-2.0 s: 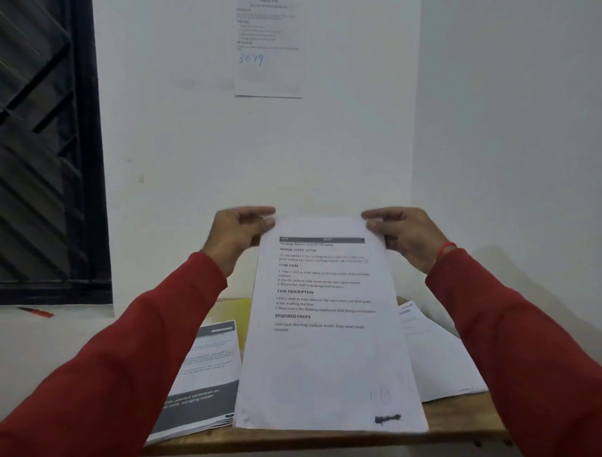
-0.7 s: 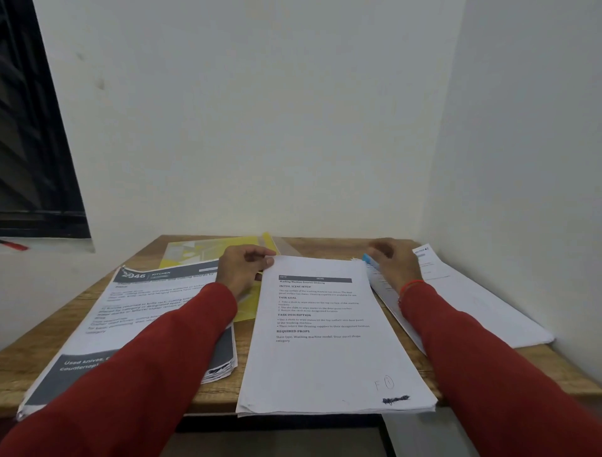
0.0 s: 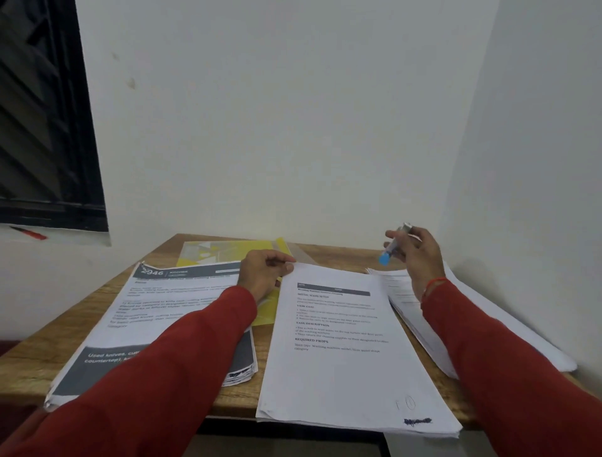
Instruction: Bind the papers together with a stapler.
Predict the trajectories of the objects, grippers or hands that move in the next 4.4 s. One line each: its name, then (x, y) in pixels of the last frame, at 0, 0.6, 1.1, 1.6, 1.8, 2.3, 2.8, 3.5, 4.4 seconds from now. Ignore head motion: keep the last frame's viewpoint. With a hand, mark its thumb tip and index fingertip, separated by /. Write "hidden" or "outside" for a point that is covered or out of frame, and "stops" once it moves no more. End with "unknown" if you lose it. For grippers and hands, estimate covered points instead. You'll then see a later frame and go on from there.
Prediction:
paper stack with black scribble: (342, 339) (332, 336) (332, 339) (329, 340) (330, 341) (331, 338) (332, 340) (320, 311) (157, 317)
blue and silver stapler: (395, 244) (338, 248) (318, 253) (314, 253) (313, 255) (315, 246) (314, 251) (380, 242) (332, 274)
left hand: (290, 269)/(293, 263) (290, 267)/(293, 260) (294, 265)/(296, 257) (298, 263)/(299, 254) (299, 264)/(299, 254) (310, 260)/(299, 253) (307, 268)/(298, 266) (275, 245)/(272, 232) (135, 274)/(136, 259)
right hand: (396, 228)/(397, 228) (335, 240)/(336, 241) (309, 253)/(318, 244) (304, 250)/(314, 244) (304, 252)/(313, 246) (303, 247)/(314, 243) (303, 250)/(315, 247) (372, 235)/(388, 236) (327, 276)/(341, 273)

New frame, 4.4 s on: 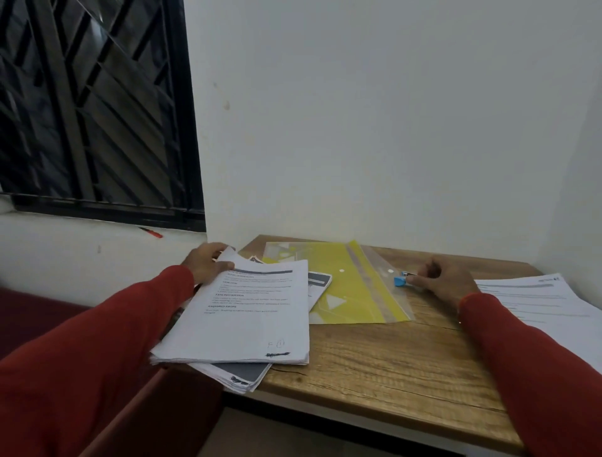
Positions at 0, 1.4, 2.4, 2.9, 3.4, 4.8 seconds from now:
paper stack with circled mark: (550, 316) (564, 335) (473, 254) (481, 257) (480, 260) (431, 303)
left hand: (230, 270)/(230, 256) (518, 318)/(505, 310) (408, 208)/(383, 182) (415, 165)/(425, 104) (431, 161)/(428, 132) (381, 234)/(386, 213)
right hand: (406, 281)/(421, 279) (556, 328)/(587, 321) (531, 206)/(567, 180) (573, 152)/(580, 118) (578, 147)/(566, 130) (485, 223)/(473, 233)

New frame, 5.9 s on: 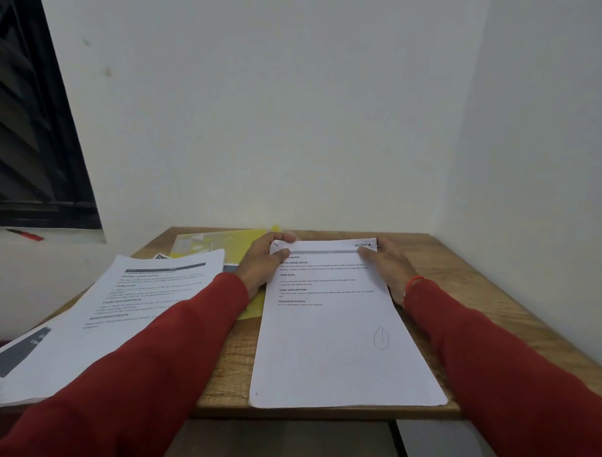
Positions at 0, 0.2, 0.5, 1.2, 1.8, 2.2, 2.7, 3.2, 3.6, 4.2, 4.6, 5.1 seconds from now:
paper stack with circled mark: (334, 313) (337, 317) (341, 324) (344, 328) (339, 335) stops
blue and silver stapler: hidden hidden hidden (323, 257) (322, 258) (326, 237) (338, 231) (340, 231) (340, 229) (326, 233) (321, 233) (320, 240)
left hand: (286, 251)/(292, 242) (288, 256)/(290, 245) (288, 263)/(291, 255) (288, 262)/(287, 257) (289, 267)/(286, 261) (289, 265)/(287, 261) (288, 265)/(287, 261) (289, 265)/(288, 261) (289, 264)/(287, 261) (289, 264)/(286, 259) stops
right hand: (360, 251)/(356, 247) (361, 259)/(360, 250) (365, 266)/(359, 255) (362, 245)/(355, 245) (322, 266)/(327, 260) (318, 244)/(327, 233) (330, 221)/(328, 224) (343, 220)/(332, 229) (336, 223)/(333, 225) (322, 236)/(324, 231) (322, 232)/(330, 221) (318, 239)/(325, 227)

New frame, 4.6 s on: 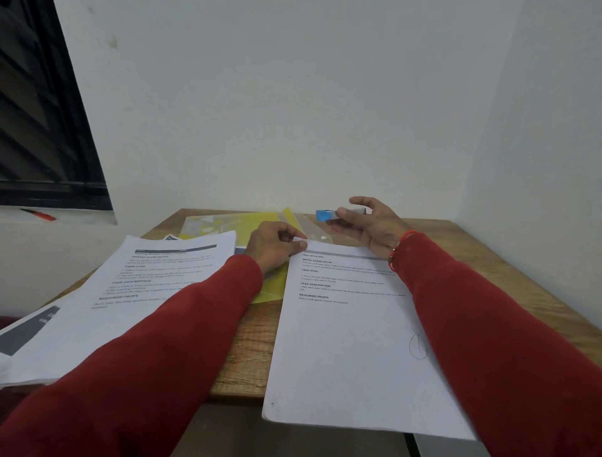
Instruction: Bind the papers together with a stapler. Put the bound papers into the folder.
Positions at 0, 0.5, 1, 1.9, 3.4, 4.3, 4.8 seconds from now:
paper stack with black scribble: (134, 294) (134, 294) (134, 294) (134, 294) hidden hidden (196, 229)
paper stack with circled mark: (354, 321) (354, 322) (356, 320) (354, 319) (259, 285) (155, 312) (150, 305)
paper stack with dark gray bands: (26, 330) (26, 330) (26, 330) (26, 330) (26, 330) (26, 330) (227, 266)
blue and silver stapler: (340, 215) (338, 223) (327, 228) (327, 222) (412, 257) (430, 265) (430, 265)
left hand: (303, 245)/(302, 239) (305, 244)/(302, 238) (309, 239)/(306, 232) (322, 240)/(311, 246) (234, 200)/(230, 163) (123, 280)/(93, 280) (114, 269)/(102, 237)
right hand: (340, 214)/(348, 203) (334, 222)/(342, 209) (323, 228)/(323, 219) (321, 223)/(324, 215) (406, 239)/(413, 246) (197, 302)/(222, 278) (214, 290)/(246, 257)

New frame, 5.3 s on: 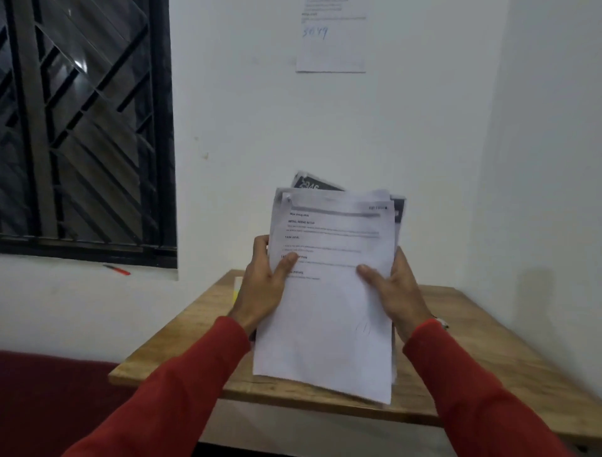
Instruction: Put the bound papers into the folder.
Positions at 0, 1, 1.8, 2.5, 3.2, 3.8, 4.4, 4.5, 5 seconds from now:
paper stack with circled mark: (326, 287) (375, 279) (356, 323) (407, 315) (422, 326) (428, 317) (417, 310) (414, 309) (390, 294)
paper stack with dark gray bands: (320, 185) hidden hidden hidden (368, 343) (376, 355) stops
blue and silver stapler: (442, 324) hidden (443, 309) hidden hidden hidden hidden hidden (473, 314)
yellow translucent plastic folder: (238, 290) (238, 290) (238, 290) (238, 290) (290, 313) (285, 313) (290, 310) (290, 309) (285, 313)
left hand: (296, 249)/(284, 242) (348, 292)/(339, 277) (335, 320)/(329, 307) (361, 299)/(352, 305) (338, 327)/(309, 317) (328, 327)/(307, 306) (309, 309)/(301, 298) (309, 305)/(305, 296) (323, 319)/(304, 308)
right hand: (362, 263)/(374, 241) (401, 288)/(414, 268) (437, 323)/(437, 320) (427, 312)/(435, 296) (450, 320)/(452, 313) (458, 309)/(462, 295) (450, 313)/(448, 300) (446, 319)/(441, 301) (418, 288)/(426, 275)

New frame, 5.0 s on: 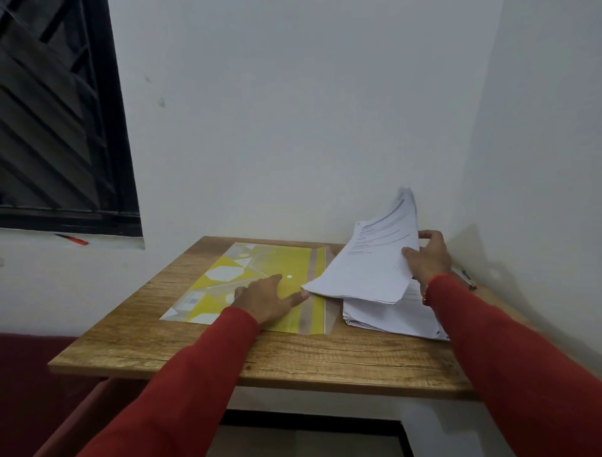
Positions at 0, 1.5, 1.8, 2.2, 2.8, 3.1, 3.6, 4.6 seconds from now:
paper stack with black scribble: (400, 313) (400, 313) (400, 313) (400, 313) (400, 313) (400, 313) (400, 313) (416, 295)
paper stack with circled mark: (376, 259) (324, 274) (316, 273) (319, 274) (299, 276) (298, 281) (292, 284) (289, 280)
yellow translucent plastic folder: (259, 285) (260, 277) (254, 278) (260, 280) (282, 279) stops
left hand: (304, 288)/(283, 276) (295, 281)/(279, 272) (299, 277)/(283, 278) (260, 262)/(243, 271) (252, 252)/(251, 267) (257, 254)/(255, 272) (264, 261)/(256, 283) (311, 302)/(300, 282)
right hand: (406, 252)/(416, 238) (346, 264)/(338, 261) (333, 263)/(327, 264) (337, 266)/(337, 268) (339, 269)/(332, 267) (347, 263)/(340, 268) (335, 278)/(333, 279) (441, 295)/(462, 286)

